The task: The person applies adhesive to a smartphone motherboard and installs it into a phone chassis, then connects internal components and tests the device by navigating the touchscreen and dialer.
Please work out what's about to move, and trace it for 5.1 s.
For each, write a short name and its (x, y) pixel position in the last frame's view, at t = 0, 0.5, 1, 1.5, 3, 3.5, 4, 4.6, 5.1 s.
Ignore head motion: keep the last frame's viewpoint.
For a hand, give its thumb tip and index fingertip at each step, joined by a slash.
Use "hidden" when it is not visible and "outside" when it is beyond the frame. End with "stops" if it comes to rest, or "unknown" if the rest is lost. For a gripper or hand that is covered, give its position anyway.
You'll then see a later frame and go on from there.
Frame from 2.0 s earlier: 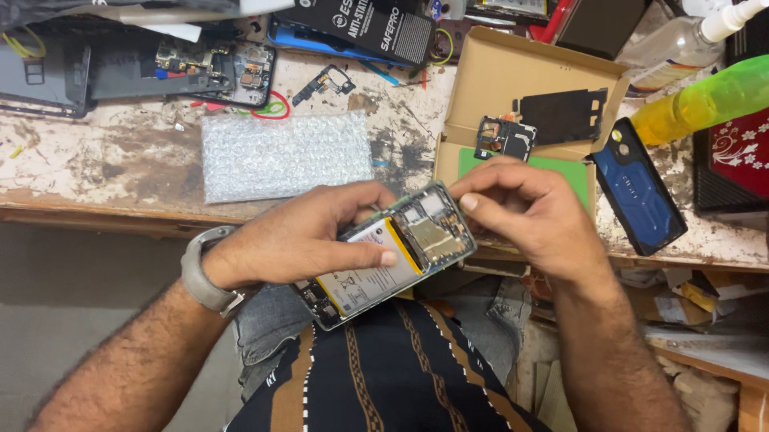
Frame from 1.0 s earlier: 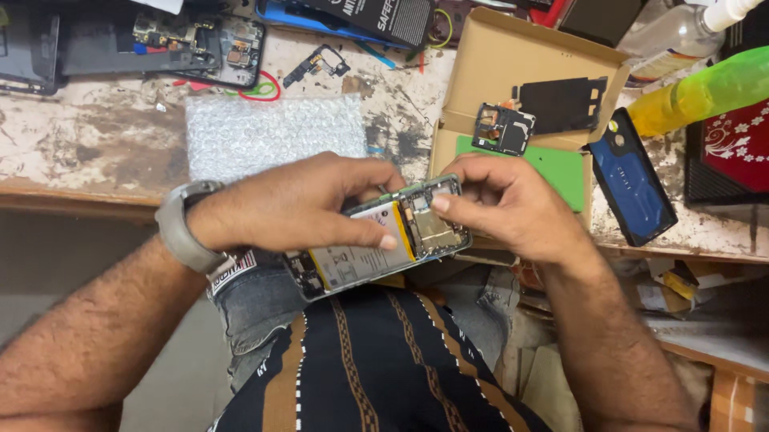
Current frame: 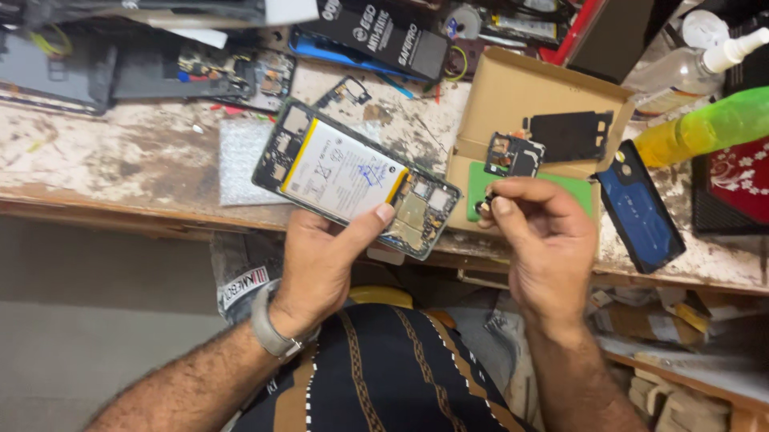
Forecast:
opened phone chassis with battery: (356, 178) (364, 180) (363, 182) (364, 183) (373, 180) (369, 176) stops
large black camera module: (483, 208) (454, 223) (440, 229) (445, 223) (452, 216) stops
left hand: (384, 211)/(387, 190) (397, 224)/(405, 212) (397, 226)/(406, 215) (400, 230)/(408, 215) (398, 233)/(407, 214) (395, 224)/(404, 209) stops
right hand: (498, 200)/(500, 181) (461, 230)/(463, 215) (452, 236)/(443, 222) (447, 231)/(459, 214) (446, 234)/(450, 194) (442, 230)/(447, 190) (440, 229)/(444, 188) (443, 232)/(442, 184) (441, 232)/(438, 183)

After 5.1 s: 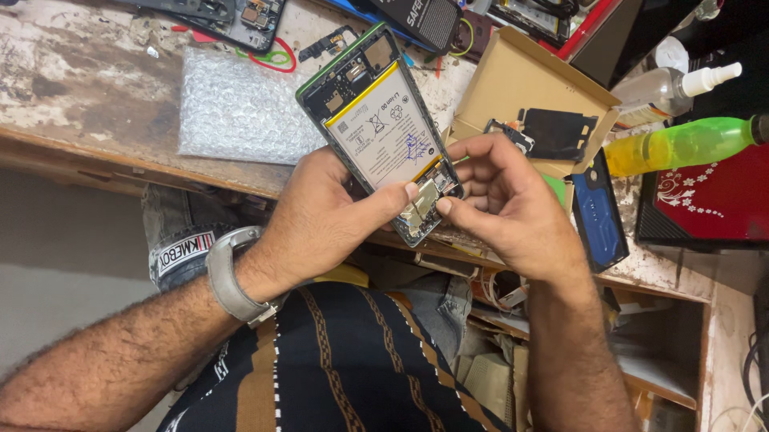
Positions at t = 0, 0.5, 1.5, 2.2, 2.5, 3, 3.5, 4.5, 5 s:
opened phone chassis with battery: (380, 134) (375, 131) (361, 127) (384, 160) (416, 239) (353, 209) (355, 197) (358, 141) (326, 128)
large black camera module: (454, 192) (452, 191) hidden hidden hidden (360, 132) (354, 119) (350, 55) (323, 46)
left hand: (406, 192)/(413, 175) (398, 189)/(403, 176) (398, 189)/(406, 169) (400, 216)/(409, 185) (323, 208)/(415, 225) (334, 219)/(350, 186) (347, 208)/(351, 177) (352, 154)/(350, 122) (315, 138)/(325, 98)
right hand: (443, 208)/(446, 158) (438, 207)/(450, 159) (455, 208)/(473, 173) (487, 182)/(489, 163) (481, 181)/(479, 158) (556, 180)/(557, 167) (543, 198)/(543, 186) (596, 209)/(599, 197) (576, 214)/(579, 205)

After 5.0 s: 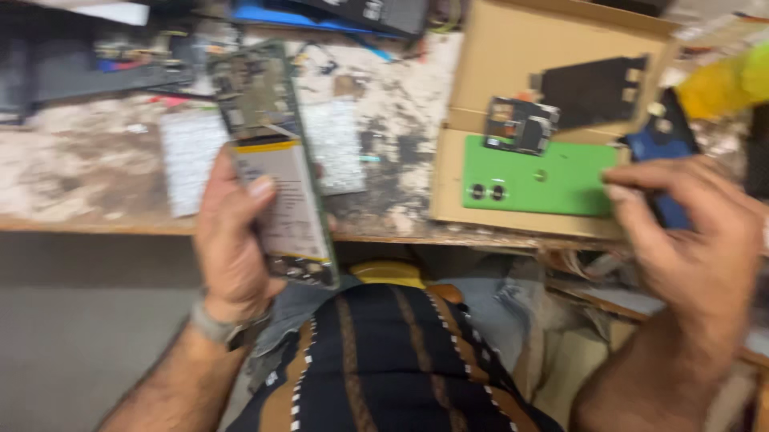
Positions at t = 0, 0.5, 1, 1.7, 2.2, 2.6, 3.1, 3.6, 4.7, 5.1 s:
opened phone chassis with battery: (276, 170) (261, 167) (263, 171) (313, 175) (324, 182) (342, 206) (367, 229) (373, 223) (353, 228) (306, 205)
large black camera module: (249, 90) (214, 91) (218, 96) (262, 84) (286, 94) (313, 121) (337, 151) (341, 145) (308, 152) (236, 153)
small camera module: hidden hidden (559, 197) hidden hidden hidden (457, 205) (394, 224) (419, 217) (401, 252)
green phone back cover: (540, 176) (542, 174) (536, 157) (547, 163) (528, 167) (518, 168) stops
left hand: (263, 186)/(272, 139) (256, 190)/(263, 156) (261, 196)/(269, 153) (300, 191)/(294, 140) (307, 199)/(307, 155) (331, 213)/(330, 183) (374, 237)/(376, 193) (390, 243)/(393, 228) (350, 239)/(329, 169) (309, 231)/(246, 146)
right hand: (613, 192)/(617, 180) (563, 224)/(563, 151) (584, 187)/(569, 148) (581, 222)/(579, 193) (566, 227)/(556, 208) (595, 202)/(604, 192) (471, 198)/(482, 181) (401, 226)/(411, 211) (420, 228)/(428, 209) (412, 264)/(411, 242)

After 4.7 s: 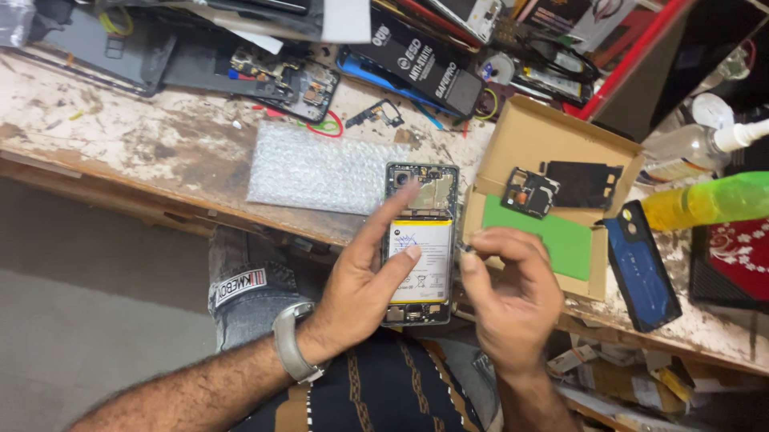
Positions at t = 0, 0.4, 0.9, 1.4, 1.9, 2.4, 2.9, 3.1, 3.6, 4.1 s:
opened phone chassis with battery: (419, 244) (391, 217) (398, 270) (392, 263) (374, 264) (366, 268) stops
large black camera module: (401, 179) (351, 166) (344, 219) (337, 271) (340, 280) (334, 286) (336, 287) (337, 287) (341, 290) hidden
small camera module: (466, 248) (435, 279) (467, 284) (421, 286) (365, 287) (363, 290) (365, 294) (367, 294) (366, 296) (361, 296)
left hand: (414, 252)/(413, 195) (391, 236)/(355, 163) (344, 262)/(368, 219) (340, 289)/(359, 204) (341, 294)/(362, 217) (343, 297)/(358, 221) (344, 299)/(353, 228) (347, 298)/(353, 230) (346, 304)/(355, 236) (346, 301)/(352, 239)
right hand: (465, 257)/(477, 243) (444, 290)/(447, 272) (475, 294)/(479, 277) (425, 288)/(436, 273) (372, 296)/(373, 282) (372, 299)/(372, 288) (371, 303)/(373, 290) (372, 300)/(377, 292) (371, 303)/(377, 293) (367, 302)/(370, 293)

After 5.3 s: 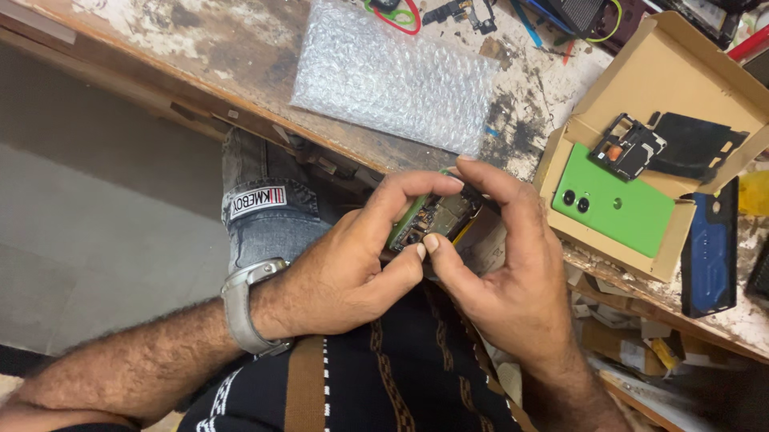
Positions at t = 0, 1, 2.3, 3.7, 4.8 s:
opened phone chassis with battery: (447, 218) (444, 222) (499, 227) (477, 50) (471, 79)
large black camera module: (413, 239) hidden (428, 202) outside (546, 33)
small camera module: hidden hidden (449, 222) outside (520, 40)
left hand: (418, 255)/(448, 174) (422, 259)/(455, 174) (422, 235)/(475, 125) (459, 76)/(455, 9) (490, 54)/outside
right hand: (436, 241)/(472, 165) (442, 239)/(471, 164) (489, 292)/(570, 198) outside outside

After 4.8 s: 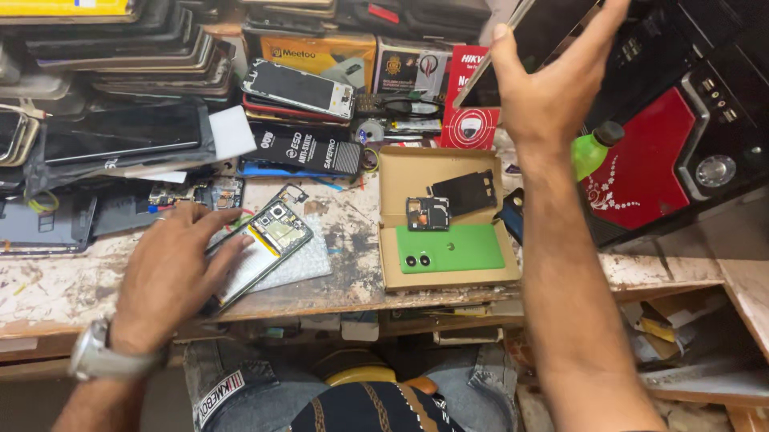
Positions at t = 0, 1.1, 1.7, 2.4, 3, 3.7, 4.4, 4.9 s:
opened phone chassis with battery: (255, 252) (224, 270) stops
large black camera module: (278, 211) (265, 223) stops
small camera module: (266, 222) (252, 233) stops
large touchscreen smartphone in case: (535, 42) (329, 237) (345, 240) (340, 236) (328, 230) (338, 228) (345, 233) (337, 227)
left hand: (251, 237)/(245, 209) (254, 256)/(345, 238) (268, 253)/(346, 237) (268, 248)/(347, 233) (253, 244)/(337, 227) (264, 245)/(347, 226) stops
right hand: (501, 44)/outside (320, 363)/(335, 274) (328, 352)/(333, 272) (334, 372)/(347, 288) (336, 371)/(354, 282) (336, 410)/(342, 326) (444, 377)/(426, 308) (375, 390)/(388, 324)

